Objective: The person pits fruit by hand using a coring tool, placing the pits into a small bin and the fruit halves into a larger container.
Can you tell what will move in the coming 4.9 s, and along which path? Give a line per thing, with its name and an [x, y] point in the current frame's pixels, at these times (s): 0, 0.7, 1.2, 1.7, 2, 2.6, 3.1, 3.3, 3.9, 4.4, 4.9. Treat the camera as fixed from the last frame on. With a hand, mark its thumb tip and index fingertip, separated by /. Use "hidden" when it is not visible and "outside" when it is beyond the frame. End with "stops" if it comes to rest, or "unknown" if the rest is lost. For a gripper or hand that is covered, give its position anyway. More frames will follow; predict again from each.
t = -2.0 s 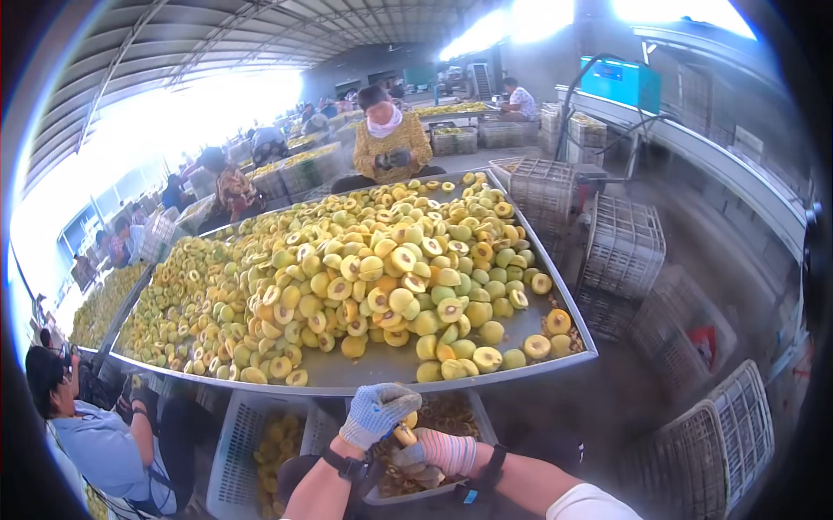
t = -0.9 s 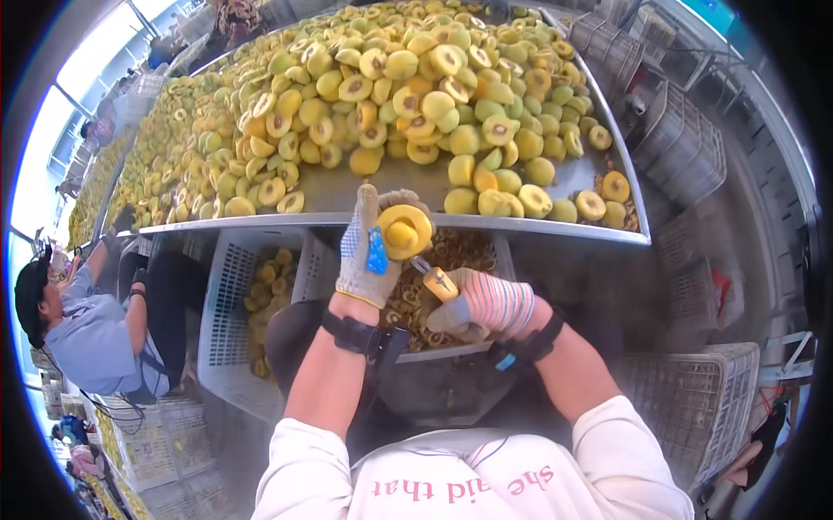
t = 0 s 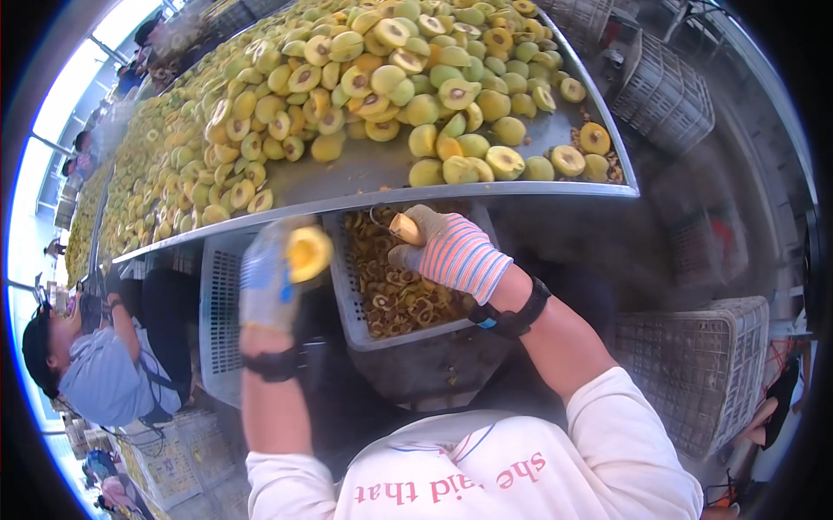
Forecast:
wooden-handled coring tool: [404, 227] [450, 207] [393, 228] [377, 231] [368, 242] [380, 237] [378, 260] [368, 253] [387, 262] [399, 262] [410, 275]
yellow peach half: [423, 143] [398, 139] [357, 210] [340, 202] [333, 213] [360, 200] [378, 238] [361, 224] [301, 227] [226, 351] hidden
small yellow peach slice: hidden hidden hidden hidden hidden hidden hidden hidden [377, 245] [389, 246] [406, 260]
left hand: [303, 260]/[308, 225] [385, 126]/[392, 126] [326, 179]/[357, 175] [310, 184]/[334, 180] [327, 203]/[334, 199] [380, 195]/[370, 179] [390, 223]/[393, 207] [364, 206]/[371, 200] [277, 215]/[305, 204] [217, 336]/[220, 334] [285, 345]/[275, 351]
right hand: [396, 257]/[409, 224] [423, 231]/[437, 205] [383, 261]/[400, 233] [373, 250]/[371, 236] [347, 281]/[343, 264] [355, 264]/[363, 257] [365, 296]/[357, 275] [360, 295]/[363, 283] [378, 284]/[375, 265] [392, 285]/[390, 269] [396, 294]/[397, 273]

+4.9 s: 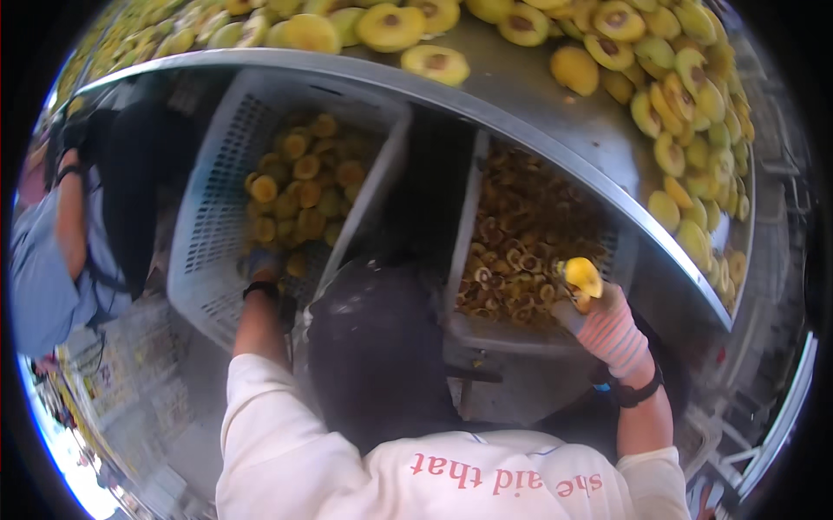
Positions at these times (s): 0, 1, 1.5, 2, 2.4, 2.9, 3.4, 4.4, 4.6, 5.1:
wooden-handled coring tool: [581, 298] [570, 316] [611, 314] [582, 304] [573, 303] [589, 289] [605, 291] [684, 296] [706, 301] [688, 282]
yellow peach half: [664, 211] [664, 211] [664, 211] [664, 211] [664, 211] [664, 211] [664, 211] [664, 211] [664, 211] [644, 190]
small yellow peach slice: [583, 276] [580, 299] [677, 313] hidden hidden hidden hidden hidden hidden hidden
left hand: [286, 249]/[266, 250] [585, 339]/[607, 281] [678, 340]/[692, 273] [641, 508]/[690, 490] [640, 502]/[684, 485] [636, 503]/[671, 486] outside [552, 253]/[542, 251] [665, 202]/[658, 182] [644, 203]/[641, 172]
right hand: [552, 309]/[557, 279] [563, 358]/[562, 327] [617, 337]/[617, 324] [599, 324]/[597, 311] [588, 326]/[589, 311] [600, 316]/[603, 303] [614, 316]/[615, 298] [678, 307]/[687, 295] [699, 307]/[705, 292] [677, 294]/[686, 276]

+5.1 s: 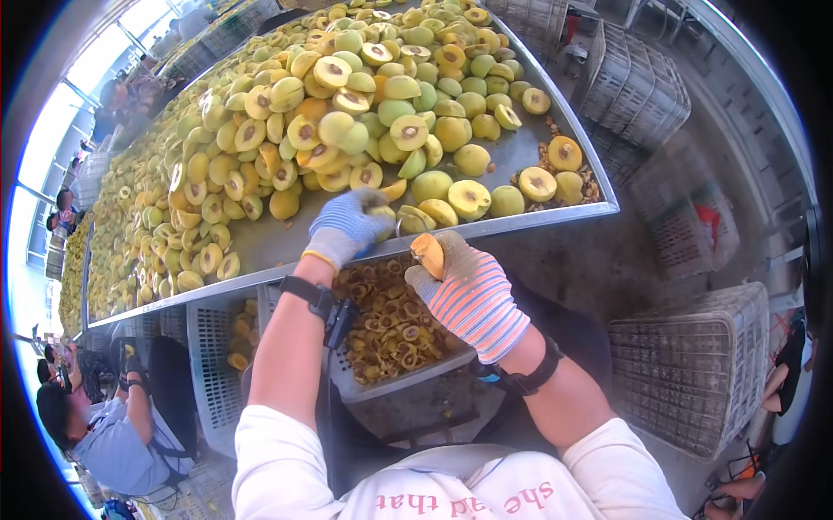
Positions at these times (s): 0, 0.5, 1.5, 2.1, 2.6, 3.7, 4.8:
wooden-handled coring tool: [428, 255] [370, 280] [358, 307] [345, 310] [329, 322] [354, 331] hidden
yellow peach half: [381, 221] [316, 263] [332, 298] [317, 288] [309, 300] [296, 295] hidden
left hand: [387, 229]/[384, 207] [275, 232]/[326, 227] [321, 265]/[338, 276] [286, 266]/[322, 258] [291, 248]/[326, 271] [258, 256]/[305, 267] [211, 399]/[219, 385]
right hand: [412, 275]/[427, 251] [358, 311]/[368, 281] [378, 311]/[378, 298] [328, 345]/[339, 324] [321, 362]/[332, 358] [358, 376]/[363, 365] [334, 396]/[336, 379]

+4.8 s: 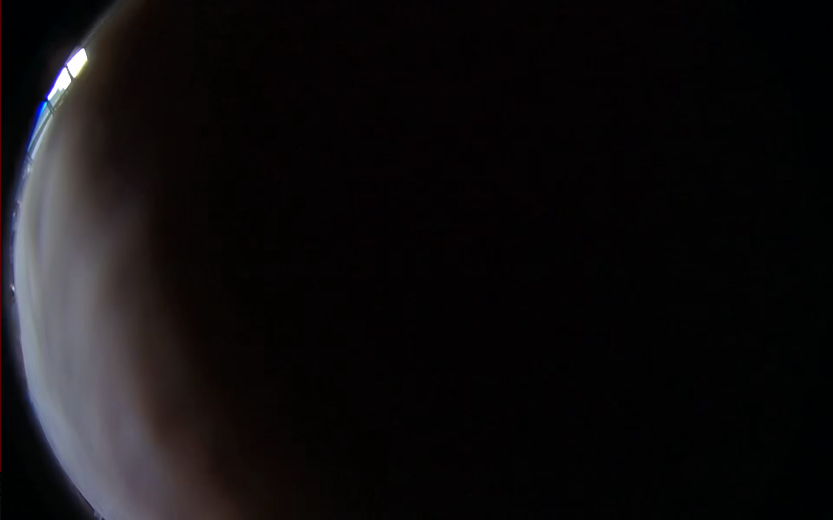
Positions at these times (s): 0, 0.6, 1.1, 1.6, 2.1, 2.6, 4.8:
wooden-handled coring tool: hidden hidden [251, 311] [283, 296] [313, 193] [285, 209] [308, 216]
yellow peach half: [268, 192] [268, 192] [268, 192] [268, 192] [262, 200] [255, 209] hidden
left hand: [185, 450]/[188, 438] [196, 443]/[205, 432] [144, 415]/[142, 406] [257, 300]/[248, 280] [290, 192]/[266, 196] [233, 197]/[244, 189] [264, 181]/[249, 174]
right hand: [261, 323]/[260, 317] [244, 336]/[244, 330] [278, 302]/[273, 298] [301, 300]/[297, 286] [301, 216]/[307, 195] [273, 228]/[277, 217] [302, 236]/[309, 219]

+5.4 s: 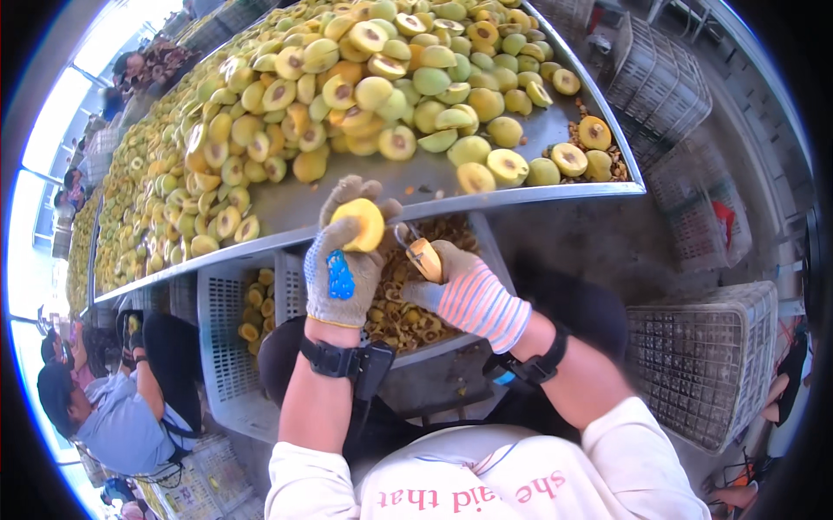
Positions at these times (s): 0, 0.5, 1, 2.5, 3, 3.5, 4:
wooden-handled coring tool: [423, 257] [386, 291] [414, 305] [380, 270] [374, 296] [383, 299] [381, 295]
orange-yellow peach half: [358, 225] [359, 265] [343, 267] hidden hidden hidden hidden
left hand: [346, 212]/[361, 188] [326, 226]/[365, 232] [302, 230]/[349, 234] [303, 257]/[329, 239] [288, 247]/[329, 236] [301, 245]/[339, 241] [295, 238]/[341, 234]
right hand: [402, 293]/[419, 266] [368, 326]/[372, 301] [421, 340]/[426, 321] [358, 295]/[370, 271] [378, 318]/[385, 288] [385, 320]/[392, 297] [378, 321]/[387, 302]

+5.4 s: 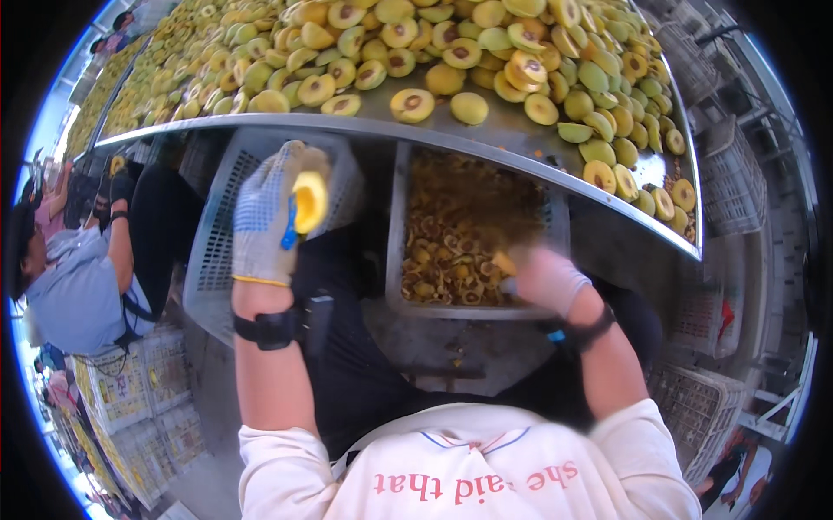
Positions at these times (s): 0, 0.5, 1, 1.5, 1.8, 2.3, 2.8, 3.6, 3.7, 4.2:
wooden-handled coring tool: [504, 264] [514, 268] [533, 282] [514, 277] [505, 262] [481, 250] [652, 186] [578, 140] [571, 146] [513, 188]
yellow peach half: [625, 183] [625, 183] [625, 183] [625, 183] [625, 183] [625, 183] [625, 183] [551, 183] [530, 161] [497, 157]
left hand: [292, 149]/[309, 156] [376, 204]/[369, 203] [392, 205]/[387, 201] [395, 215]/[391, 208] [388, 214]/[384, 206] [253, 215]/[249, 193] [532, 164]/[529, 137] [548, 128]/[547, 114] [529, 123]/[537, 119] [469, 103]/[506, 118]
right hand: [504, 284]/[515, 267] [501, 289]/[517, 269] [529, 286]/[534, 274] [515, 284]/[519, 267] [502, 271]/[513, 261] [479, 280]/[488, 259] [643, 202]/[653, 195] [561, 149]/[556, 152] [544, 157]/[537, 156] [485, 212]/[508, 194]

